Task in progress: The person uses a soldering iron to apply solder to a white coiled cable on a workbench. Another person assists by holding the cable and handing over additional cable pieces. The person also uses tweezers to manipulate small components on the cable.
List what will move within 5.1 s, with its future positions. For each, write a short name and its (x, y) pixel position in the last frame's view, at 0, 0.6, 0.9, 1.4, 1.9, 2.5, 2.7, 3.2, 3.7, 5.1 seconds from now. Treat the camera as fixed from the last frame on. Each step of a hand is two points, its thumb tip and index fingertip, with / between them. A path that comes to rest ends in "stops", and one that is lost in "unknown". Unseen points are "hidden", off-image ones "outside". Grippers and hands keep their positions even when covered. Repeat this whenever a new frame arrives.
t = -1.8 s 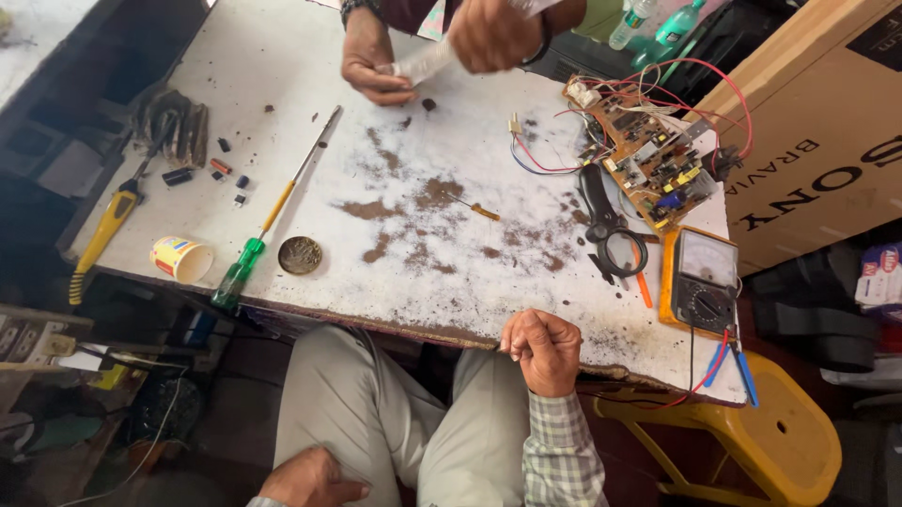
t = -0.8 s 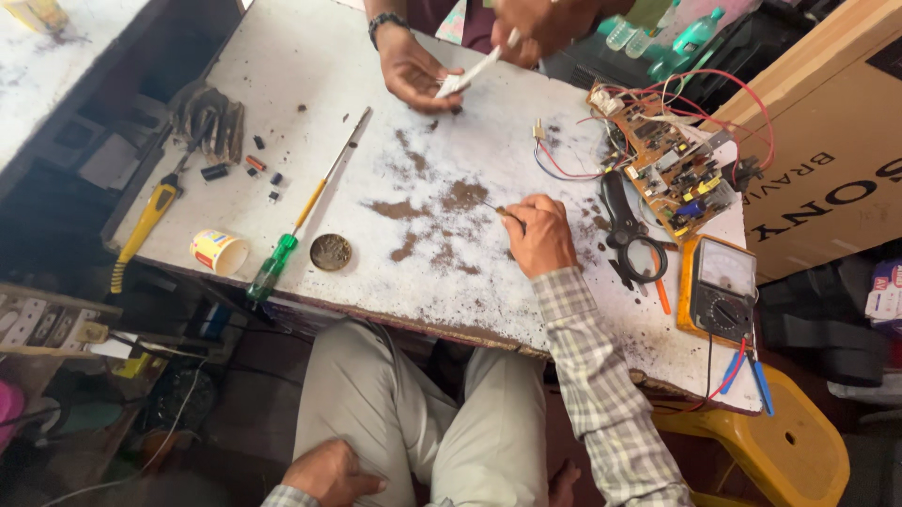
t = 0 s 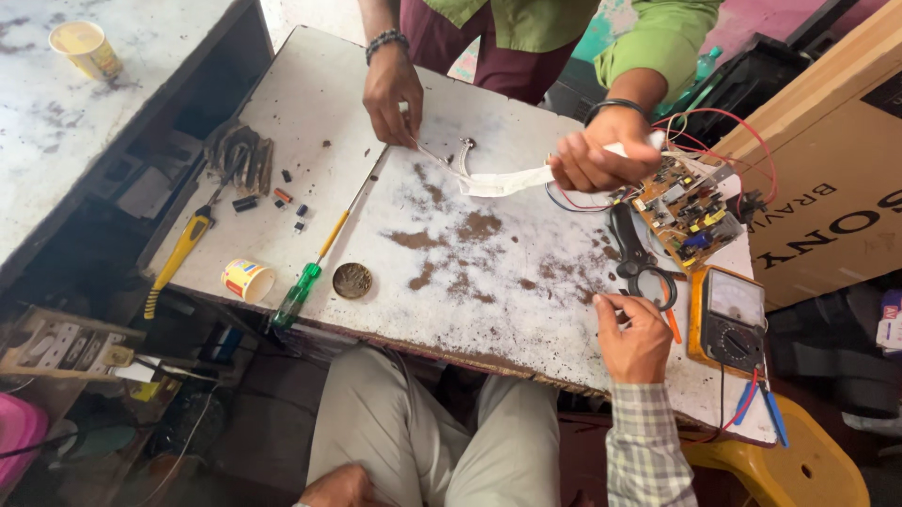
small yellow-handled screwdriver: (620, 315) (605, 298) stops
left hand: (405, 504)/(368, 484) (422, 500)/(384, 482) (427, 491)/(387, 487) (431, 475)/(395, 470) (428, 477)/(391, 478) (425, 478)/(386, 503) (425, 480)/(387, 492) (421, 485)/outside (416, 491)/outside (424, 493)/outside
right hand: (597, 301)/(603, 297) (558, 328)/(561, 324) (542, 331)/(539, 334) (529, 311)/(530, 315) (531, 316)/(532, 324) (524, 313)/(528, 321) (520, 306)/(524, 313) (511, 299)/(514, 297) (520, 264)/(525, 254) (505, 269)/(514, 260)

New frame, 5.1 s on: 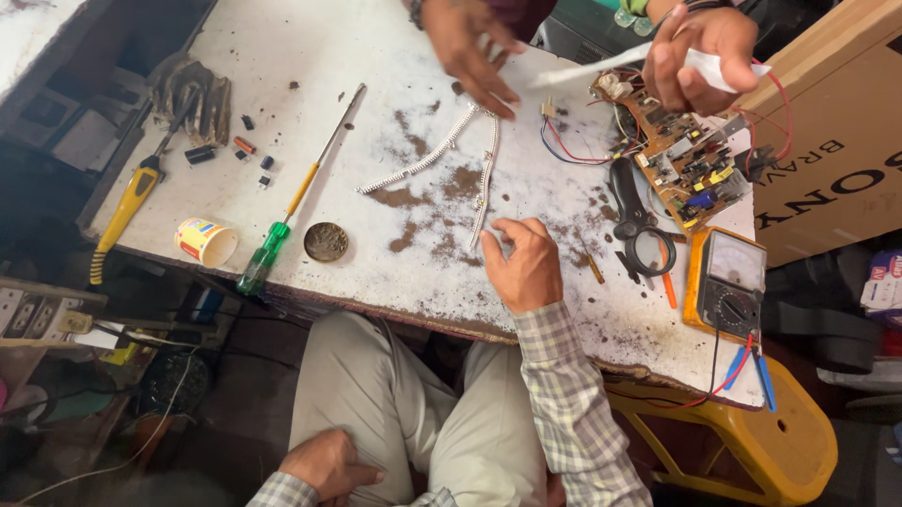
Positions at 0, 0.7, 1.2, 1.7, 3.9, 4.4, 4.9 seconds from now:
silver-white coiled chain: (488, 176) (493, 167) (497, 173) (499, 172) (503, 163) (501, 163) (511, 161)
left hand: (392, 472)/(347, 495) (387, 479)/(346, 465) stops
right hand: (484, 234)/(495, 223) (499, 237)/(503, 218) (513, 237)/(520, 225) (520, 237)/(525, 229) (530, 229)/(534, 221) stops

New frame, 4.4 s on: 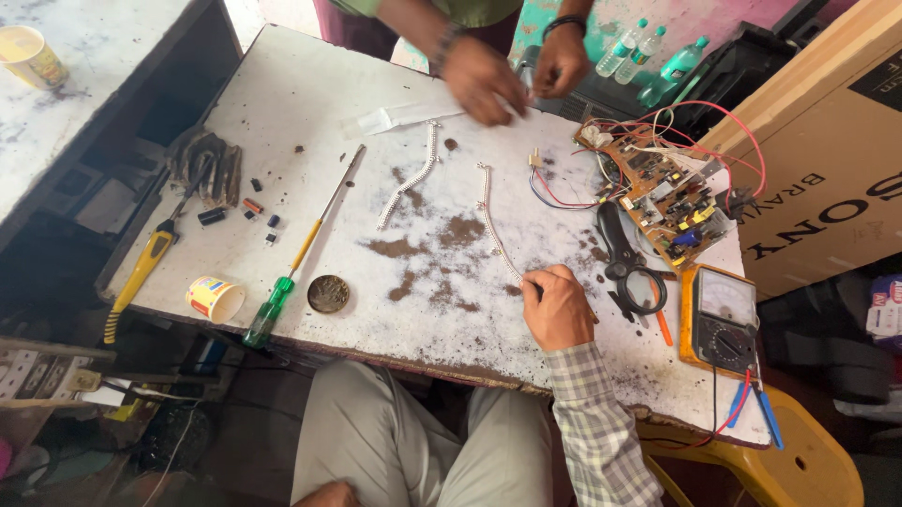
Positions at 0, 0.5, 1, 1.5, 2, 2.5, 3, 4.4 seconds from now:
silver-white coiled chain with a gap: (417, 177) (417, 177) (417, 177) (417, 177) (417, 177) (404, 230) (451, 246) (458, 239)
silver-white coiled chain: (490, 228) (488, 228) (489, 233) (507, 242) stops
right hand: (522, 280)/(527, 276) (523, 281)/(528, 276) (522, 286)/(526, 280) (396, 258)/(399, 239) (423, 252)/(423, 249) (436, 238)/(410, 211) (441, 263)/(433, 243) (398, 262)/(402, 250)

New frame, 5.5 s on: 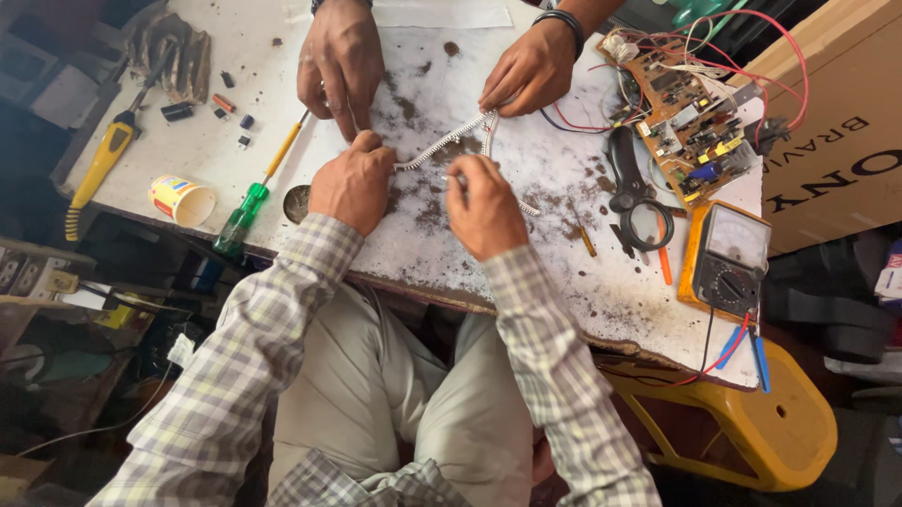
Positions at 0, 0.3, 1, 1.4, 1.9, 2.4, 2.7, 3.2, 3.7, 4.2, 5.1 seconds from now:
silver-white coiled chain with a gap: (440, 142) (445, 144) (449, 206) (438, 207) (438, 207) (438, 207) (446, 213) (440, 204) (438, 186) (416, 190) (397, 187)
tiny silver bead piece: hidden hidden (451, 220) (406, 250) (410, 266) (436, 272) (512, 230) (486, 202) (455, 171) (417, 203) (400, 232)
left hand: (397, 149)/(407, 143) (411, 168)/(416, 168) (386, 229)/(384, 202) (399, 253)/(404, 244) (402, 267)/(405, 265) (425, 270)/(425, 272) (371, 222)/(368, 195) (355, 213)/(354, 199) (351, 211)/(348, 198) (350, 210)/(350, 204) (390, 234)/(395, 220)
right hand: (437, 161)/(441, 157) (422, 131)/(424, 133) (457, 223)/(458, 216) (414, 252)/(414, 245) (416, 267)/(416, 261) (445, 274)/(440, 265) (517, 229)/(511, 224) (491, 205)/(484, 197) (460, 177)/(459, 166) (423, 209)/(419, 196) (408, 240)/(422, 197)

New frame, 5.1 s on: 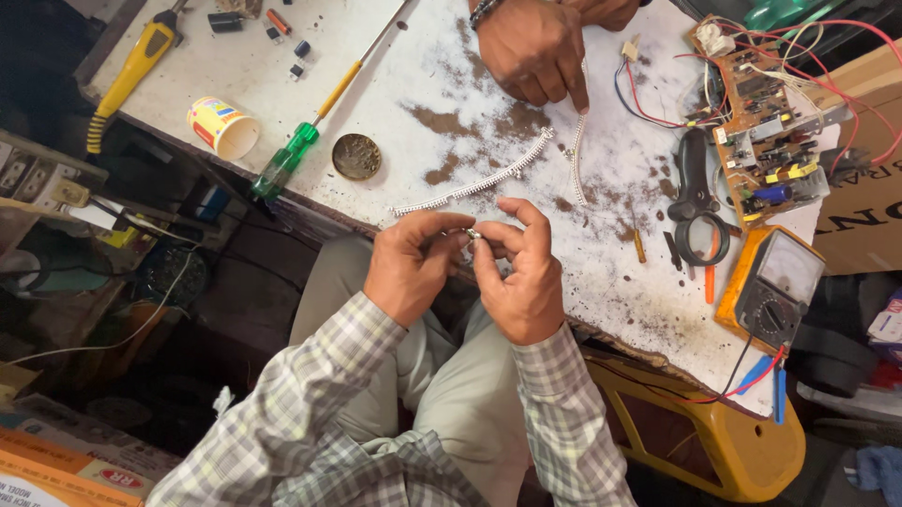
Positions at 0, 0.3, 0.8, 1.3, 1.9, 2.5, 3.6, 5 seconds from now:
silver-white coiled chain with a gap: (479, 184) (479, 184) (479, 184) (464, 166) (443, 153) (442, 144) (451, 140) (460, 135)
tiny silver bead piece: (472, 234) (473, 236) (466, 240) (440, 187) (431, 184) (416, 165) (423, 161) (431, 160)
left hand: (462, 236)/(470, 220) (457, 244)/(464, 230) (446, 241)/(462, 227) (403, 210)/(409, 190) (381, 193)/(382, 175) (388, 179)/(391, 161) (399, 169)/(404, 150) (405, 169)/(414, 146)
right hand: (481, 245)/(508, 202) (478, 246)/(506, 209) (476, 243)/(473, 232) (439, 197)/(444, 186) (445, 199)/(451, 180) (421, 178)/(424, 165) (425, 172)/(434, 161) (430, 172)/(441, 157)

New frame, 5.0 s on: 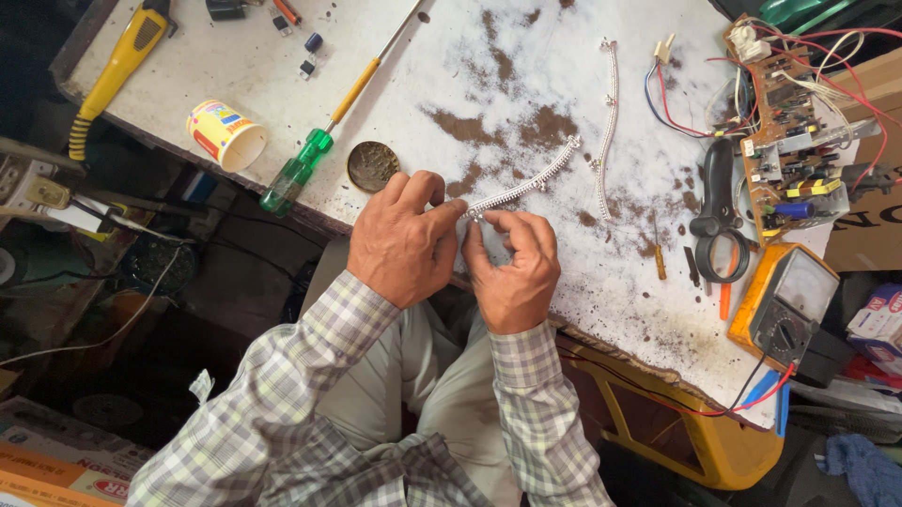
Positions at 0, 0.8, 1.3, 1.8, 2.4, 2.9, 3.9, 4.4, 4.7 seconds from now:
small yellow-handled screwdriver: (660, 261) (660, 261) (660, 261) (660, 261) (660, 261) (660, 261) (647, 277) (544, 253) (543, 223)
silver-white coiled chain with a gap: (510, 193) (508, 195) (510, 197) (512, 198) (512, 198) (515, 198) (520, 227) stops
tiny silver bead piece: (476, 217) (476, 219) (476, 221) (477, 223) (478, 223) (479, 223) (491, 246) stops
left hand: (450, 230)/(461, 205) (447, 232)/(459, 207) (447, 235)/(461, 208) (452, 235)/(463, 212) (452, 237)/(465, 213) (454, 236)/(464, 211) (410, 364)/(422, 344) (504, 336)/(491, 286) (525, 296)/(501, 228)
right hand: (473, 228)/(487, 214) (473, 230)/(486, 212) (476, 231)/(487, 218) (475, 235)/(487, 223) (475, 235)/(487, 224) (476, 235)/(490, 222) (677, 305)/(686, 303) (567, 292)/(569, 274) (560, 236)/(560, 220)

